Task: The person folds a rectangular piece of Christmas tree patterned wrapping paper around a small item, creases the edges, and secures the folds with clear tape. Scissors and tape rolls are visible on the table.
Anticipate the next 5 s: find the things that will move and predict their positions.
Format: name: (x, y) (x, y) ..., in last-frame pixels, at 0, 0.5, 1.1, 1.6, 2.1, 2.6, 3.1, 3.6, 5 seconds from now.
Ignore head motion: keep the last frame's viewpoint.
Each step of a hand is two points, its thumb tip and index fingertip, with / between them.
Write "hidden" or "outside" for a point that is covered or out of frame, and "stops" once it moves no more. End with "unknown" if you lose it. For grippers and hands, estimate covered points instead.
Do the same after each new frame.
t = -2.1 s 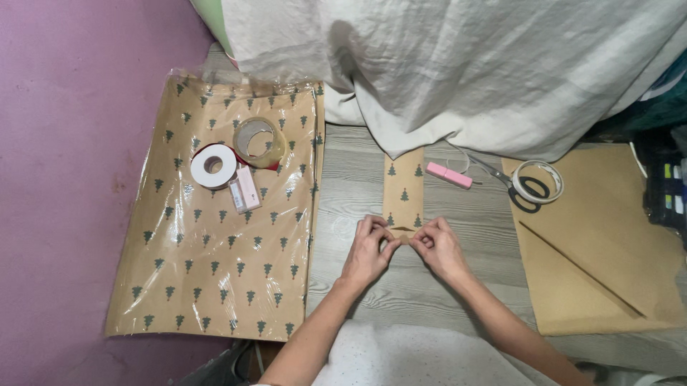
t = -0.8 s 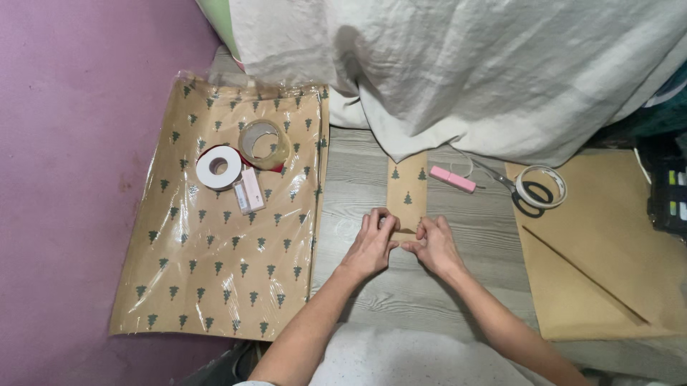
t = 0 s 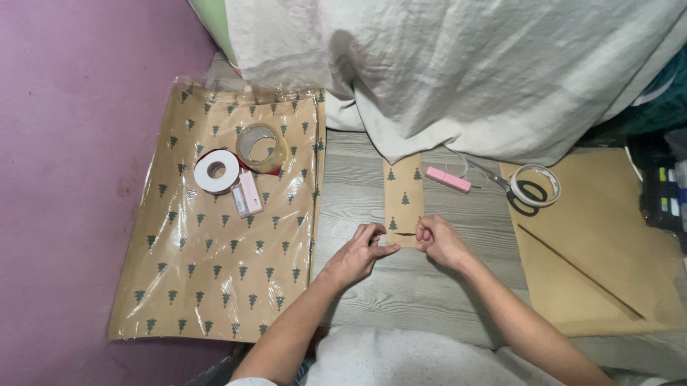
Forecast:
left hand: (376, 249)/(397, 246) (385, 243)/(387, 234) (402, 252)/(403, 225) (401, 255)/(400, 223) (400, 254)/(398, 228) (398, 252)/(404, 237) (400, 254)/(402, 236) (403, 246)/(402, 233) (407, 253)/(410, 223)
right hand: (418, 246)/(422, 238) (431, 251)/(416, 249) (429, 240)/(422, 230) (424, 239)/(419, 226) (423, 241)/(414, 227) (423, 246)/(412, 240) (425, 246)/(414, 239) (417, 244)/(415, 232) (430, 254)/(421, 251)

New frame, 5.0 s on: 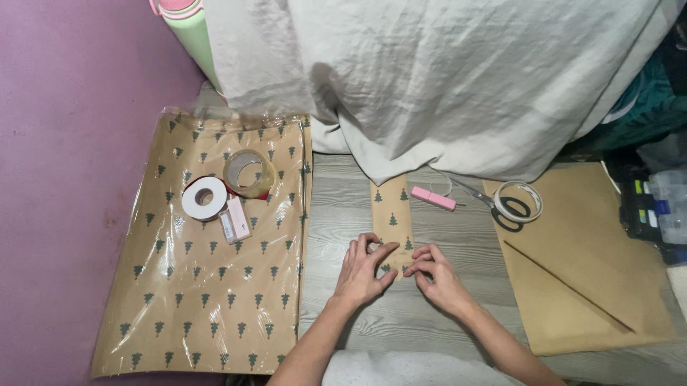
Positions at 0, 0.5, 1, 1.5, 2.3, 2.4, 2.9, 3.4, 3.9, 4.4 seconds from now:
thin white tape roll: (517, 202) (515, 202) (448, 235) (424, 247) (430, 232) (429, 233) (435, 238) (467, 225) (459, 230) (459, 230)
small piece of white tape: hidden hidden hidden hidden hidden hidden (416, 230) (384, 241) (396, 249) (399, 244)
left hand: (394, 276)/(396, 245) (392, 263)/(397, 240) (390, 229)/(398, 215) (417, 252)/(415, 223) (405, 235)/(400, 231) (407, 236)/(402, 230) (409, 234)/(408, 232) (377, 238)/(380, 235) (387, 250)/(387, 240) (376, 252)/(370, 238)
right hand: (417, 275)/(408, 273) (500, 221)/(509, 207) (465, 208)/(453, 215) (433, 220)/(432, 219) (416, 241)/(417, 236) (418, 242)/(418, 238) (422, 234)/(422, 236) (451, 242)/(454, 236) (400, 245)/(404, 240) (406, 242)/(407, 241)

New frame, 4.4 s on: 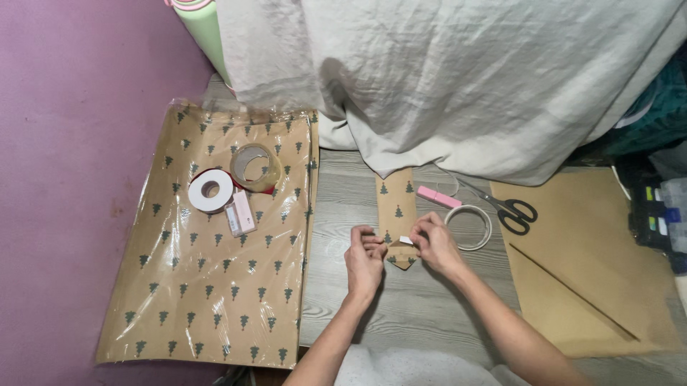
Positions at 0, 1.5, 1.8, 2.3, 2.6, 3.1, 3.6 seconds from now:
left hand: (383, 247)/(377, 233) (391, 258)/(393, 242) (391, 258)/(394, 242) (391, 258)/(393, 241) stops

